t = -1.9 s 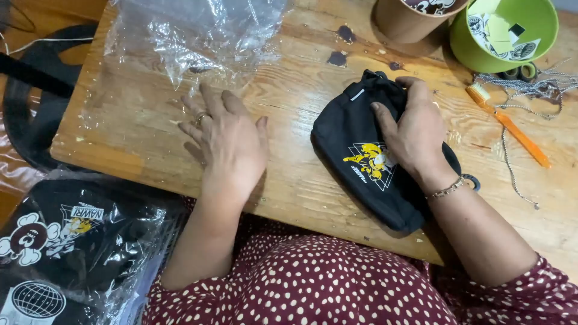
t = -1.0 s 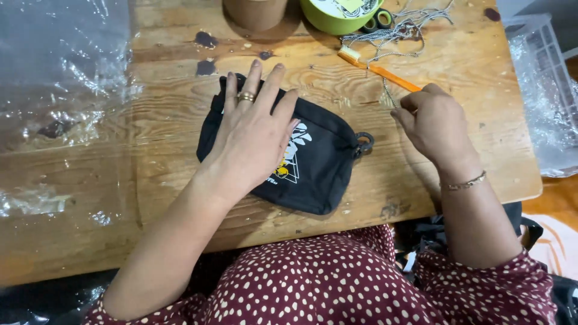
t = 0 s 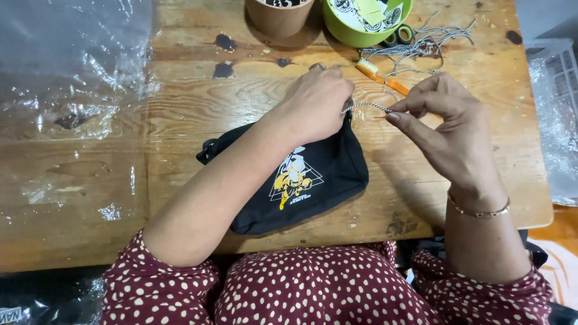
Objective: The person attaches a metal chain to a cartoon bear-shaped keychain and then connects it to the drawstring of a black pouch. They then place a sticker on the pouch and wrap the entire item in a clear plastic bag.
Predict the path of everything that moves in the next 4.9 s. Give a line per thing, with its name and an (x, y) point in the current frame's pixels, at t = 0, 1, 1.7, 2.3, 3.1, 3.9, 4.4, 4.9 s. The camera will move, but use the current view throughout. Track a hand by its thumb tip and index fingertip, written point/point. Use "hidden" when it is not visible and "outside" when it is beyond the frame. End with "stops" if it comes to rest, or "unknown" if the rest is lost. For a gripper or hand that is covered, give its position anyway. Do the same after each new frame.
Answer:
black pouch with yellow and white print: (289, 173) (295, 183) (294, 184) (292, 186) (291, 192) stops
metal ball chain: (383, 108) (376, 129) (376, 137) (370, 139) (356, 141) (363, 148) (356, 148) (359, 154)
left hand: (334, 105)/(340, 107) (351, 122)/(341, 132) (358, 131)/(352, 134) (350, 114)/(332, 129) (348, 134)/(353, 145) (360, 132)/(366, 142) (346, 147)/(341, 155) (352, 147)/(349, 150)
right hand: (388, 116)/(393, 108) (381, 134)/(379, 133) (381, 141)/(384, 152) (372, 142)/(368, 135) (360, 142)/(359, 144) (370, 150)/(373, 150) (360, 148)/(365, 150) (358, 152)/(355, 150)

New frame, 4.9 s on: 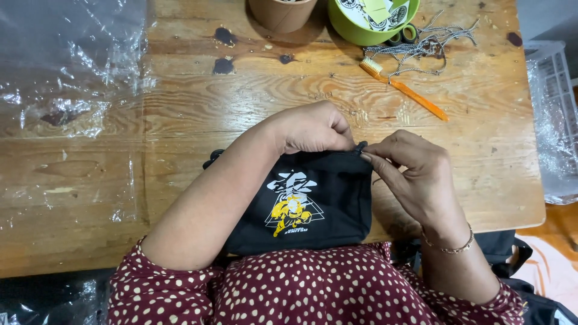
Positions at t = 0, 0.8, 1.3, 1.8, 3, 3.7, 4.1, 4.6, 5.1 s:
black pouch with yellow and white print: (294, 199) (293, 197) (293, 196) (292, 198) (294, 189) (293, 186) (298, 181) stops
metal ball chain: (365, 158) (366, 153) (369, 159) (379, 185) (351, 135) (330, 111) (320, 105) stops
left hand: (355, 149)/(352, 152) (361, 146)/(353, 137) (359, 144)/(357, 137) (351, 148)/(350, 150) (341, 125)/(338, 129) (326, 113)/(326, 119) (310, 106)/(308, 108) outside outside
right hand: (363, 154)/(360, 153) (373, 148)/(357, 151) (369, 169)/(362, 152) (382, 181)/(380, 172) (342, 166)/(345, 169) (334, 118)/(328, 118) (322, 116)/(318, 116) (319, 116)/(318, 120) (318, 119)/(318, 122)

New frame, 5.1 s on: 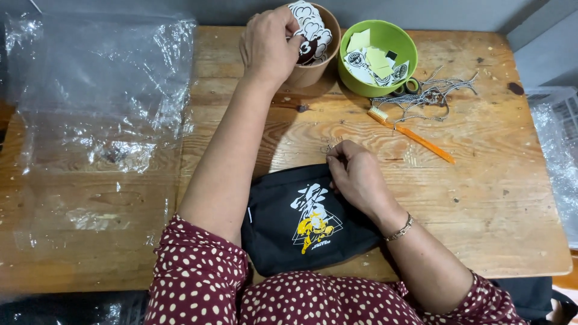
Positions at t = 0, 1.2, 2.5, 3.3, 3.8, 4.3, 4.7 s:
black pouch with yellow and white print: (312, 218) (322, 204) (325, 202) stops
metal ball chain: (330, 150) (347, 153) (356, 138) (354, 146) stops
brown and white cartoon skull tag: (305, 48) (340, 117) (353, 136) (330, 147) (326, 149) (340, 149) (345, 151)
left hand: (299, 38)/(295, 31) (331, 117)/(340, 110) (351, 142)/(353, 138) (320, 132)/(323, 128) (322, 140)/(327, 136) (341, 149)/(341, 148) (343, 158)/(342, 154)
right hand: (330, 159)/(329, 162) (351, 155)/(349, 152) (358, 142)/(355, 141) (356, 145)/(354, 144) (353, 148)/(351, 148) (352, 152)/(351, 149) (353, 154)/(353, 151)

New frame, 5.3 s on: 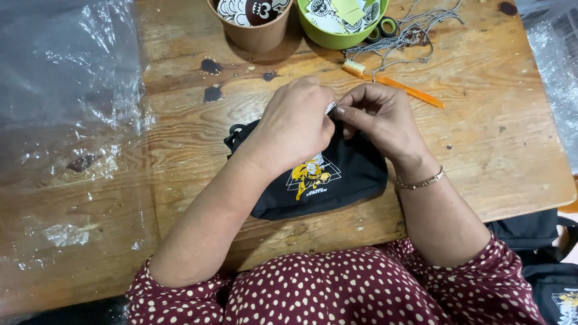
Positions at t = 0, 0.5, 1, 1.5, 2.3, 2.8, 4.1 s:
brown and white cartoon skull tag: (330, 109) (322, 112) (329, 114) (331, 115) (331, 118) (330, 137) (331, 134)
left hand: (322, 119)/(322, 116) (322, 118)/(327, 109) (325, 121)/(337, 107) (326, 123)/(337, 108) (330, 121)/(337, 109) (333, 108)/(340, 109) (333, 107)/(332, 115)

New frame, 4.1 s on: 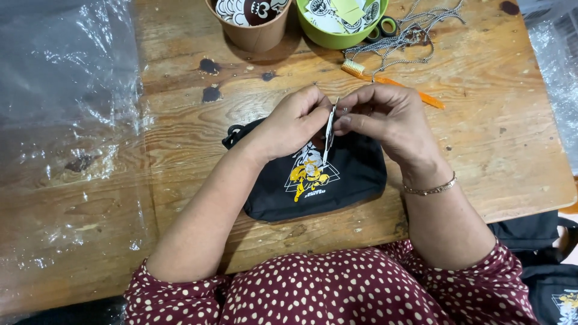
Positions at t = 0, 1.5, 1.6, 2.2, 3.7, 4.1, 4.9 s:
metal ball chain: (335, 104) (339, 103) (340, 105) (344, 104) (349, 94) (335, 114) (333, 125)
brown and white cartoon skull tag: (329, 135) (341, 102) (341, 103) (344, 104) (342, 129) (331, 99) (330, 168)
left hand: (331, 109)/(330, 117) (330, 110)/(337, 99) (331, 111)/(338, 99) (334, 113)/(340, 99) (342, 105)/(346, 103) (324, 84)/(328, 93) (323, 88)/(318, 97)
right hand: (336, 121)/(342, 108) (344, 103)/(349, 106) (346, 103)/(350, 107) (350, 106)/(355, 109) (349, 108)/(355, 93) (338, 135)/(340, 123) (325, 140)/(322, 138)

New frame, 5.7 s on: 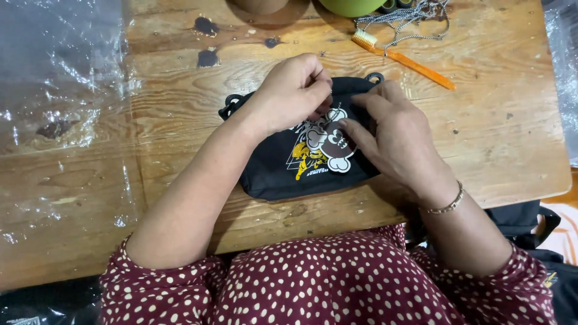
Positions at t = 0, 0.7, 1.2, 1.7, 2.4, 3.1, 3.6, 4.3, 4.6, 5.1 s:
black pouch with yellow and white print: (307, 140) (309, 139) (308, 142) (308, 140) (307, 152) (276, 187) stops
metal ball chain: (336, 110) (349, 119) (362, 127) (385, 117) (441, 154) (325, 156) stops
brown and white cartoon skull tag: (333, 142) (330, 153) (342, 144) (353, 150) (447, 200) hidden hidden hidden hidden hidden
left hand: (325, 84)/(324, 90) (325, 87)/(325, 94) (341, 93)/(343, 104) (367, 100)/(361, 106) (340, 114)/(339, 87) (315, 106)/(318, 113) (312, 106)/(305, 113) (315, 99)/(308, 112) (319, 110)/(313, 108) (312, 126)/(321, 116)
right hand: (343, 123)/(353, 97) (337, 123)/(340, 125) (367, 135)/(369, 132) (374, 119)/(376, 110) (434, 162)/(440, 164) (323, 157)/(319, 151) stops

